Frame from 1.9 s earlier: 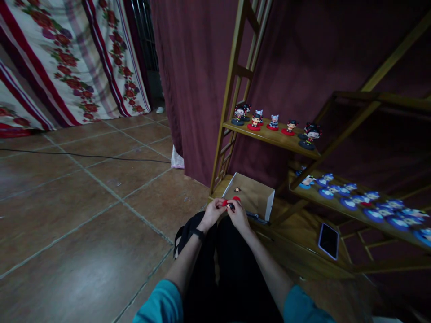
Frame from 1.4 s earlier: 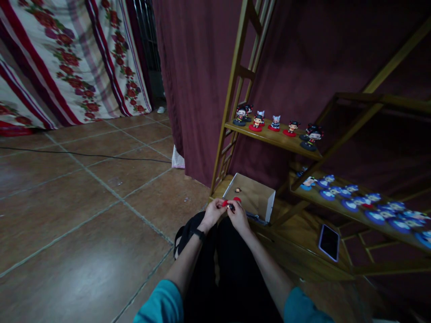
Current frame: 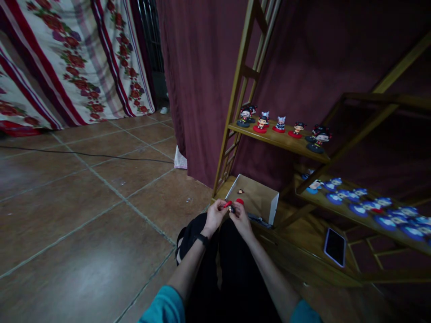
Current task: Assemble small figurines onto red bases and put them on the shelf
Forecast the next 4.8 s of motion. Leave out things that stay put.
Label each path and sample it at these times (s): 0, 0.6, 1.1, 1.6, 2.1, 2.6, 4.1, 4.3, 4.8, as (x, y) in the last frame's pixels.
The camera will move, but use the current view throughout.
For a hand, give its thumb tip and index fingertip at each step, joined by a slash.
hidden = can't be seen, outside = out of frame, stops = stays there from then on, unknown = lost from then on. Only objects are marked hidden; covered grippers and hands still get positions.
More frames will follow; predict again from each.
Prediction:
right hand: (231, 213)/(234, 203) (231, 213)/(232, 202) (231, 213)/(232, 203) (233, 210)/(233, 203) (238, 207)/(234, 203) (231, 208)/(232, 206) (231, 208)/(234, 208) (232, 207)/(233, 205) (235, 208)/(230, 202)

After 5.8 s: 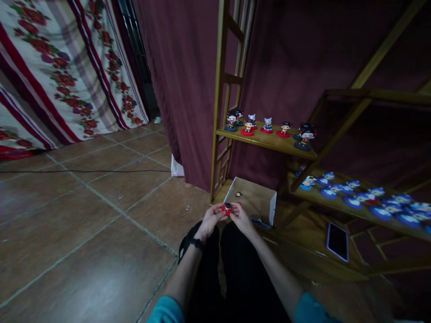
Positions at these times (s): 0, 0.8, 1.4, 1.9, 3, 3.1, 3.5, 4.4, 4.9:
small black-haired figurine on a red base: (227, 209) (227, 209) (228, 211) (227, 214) (226, 210) (225, 209) (219, 207) (216, 208) (220, 207)
left hand: (227, 213)/(226, 206) (227, 213)/(226, 207) (227, 215)/(227, 208) (226, 216)/(225, 211) (225, 210)/(226, 207) (224, 210)/(226, 206) (220, 208)/(220, 205) stops
right hand: (230, 214)/(230, 205) (228, 213)/(230, 207) (228, 215)/(230, 207) (233, 217)/(229, 211) (229, 213)/(229, 206) (227, 212)/(228, 205) (223, 207)/(222, 204) stops

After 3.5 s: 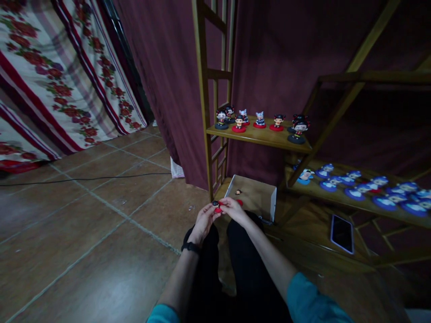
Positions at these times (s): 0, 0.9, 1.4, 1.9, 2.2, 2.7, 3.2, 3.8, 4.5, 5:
left hand: (217, 208)/(218, 205) (214, 211)/(215, 206) (216, 208)/(216, 204) (216, 203)/(217, 201) (217, 202)/(217, 200) (216, 203)/(216, 199) (217, 204)/(216, 199) (217, 203)/(214, 199) (219, 206)/(215, 200) (213, 204)/(210, 200)

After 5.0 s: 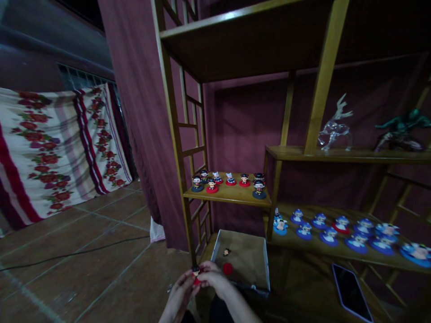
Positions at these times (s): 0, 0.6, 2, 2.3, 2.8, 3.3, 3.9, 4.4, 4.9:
small black-haired figurine on a red base: (196, 275) (200, 272) (201, 275) (202, 270) (201, 269) (204, 269) (201, 272) stops
left hand: (196, 279)/(193, 273) (200, 274)/(195, 271) (202, 275)/(200, 267) (203, 275)/(201, 267) (203, 274)/(200, 267) (203, 273)/(202, 267) (201, 273)/(199, 266) (199, 276)/(198, 266) (199, 278)/(199, 267)
right hand: (199, 280)/(198, 271) (202, 274)/(200, 266) (204, 273)/(204, 265) (205, 272)/(205, 264) (201, 270)/(202, 264) (206, 268)/(205, 263) (202, 273)/(202, 264) (201, 276)/(201, 264) (203, 273)/(203, 266)

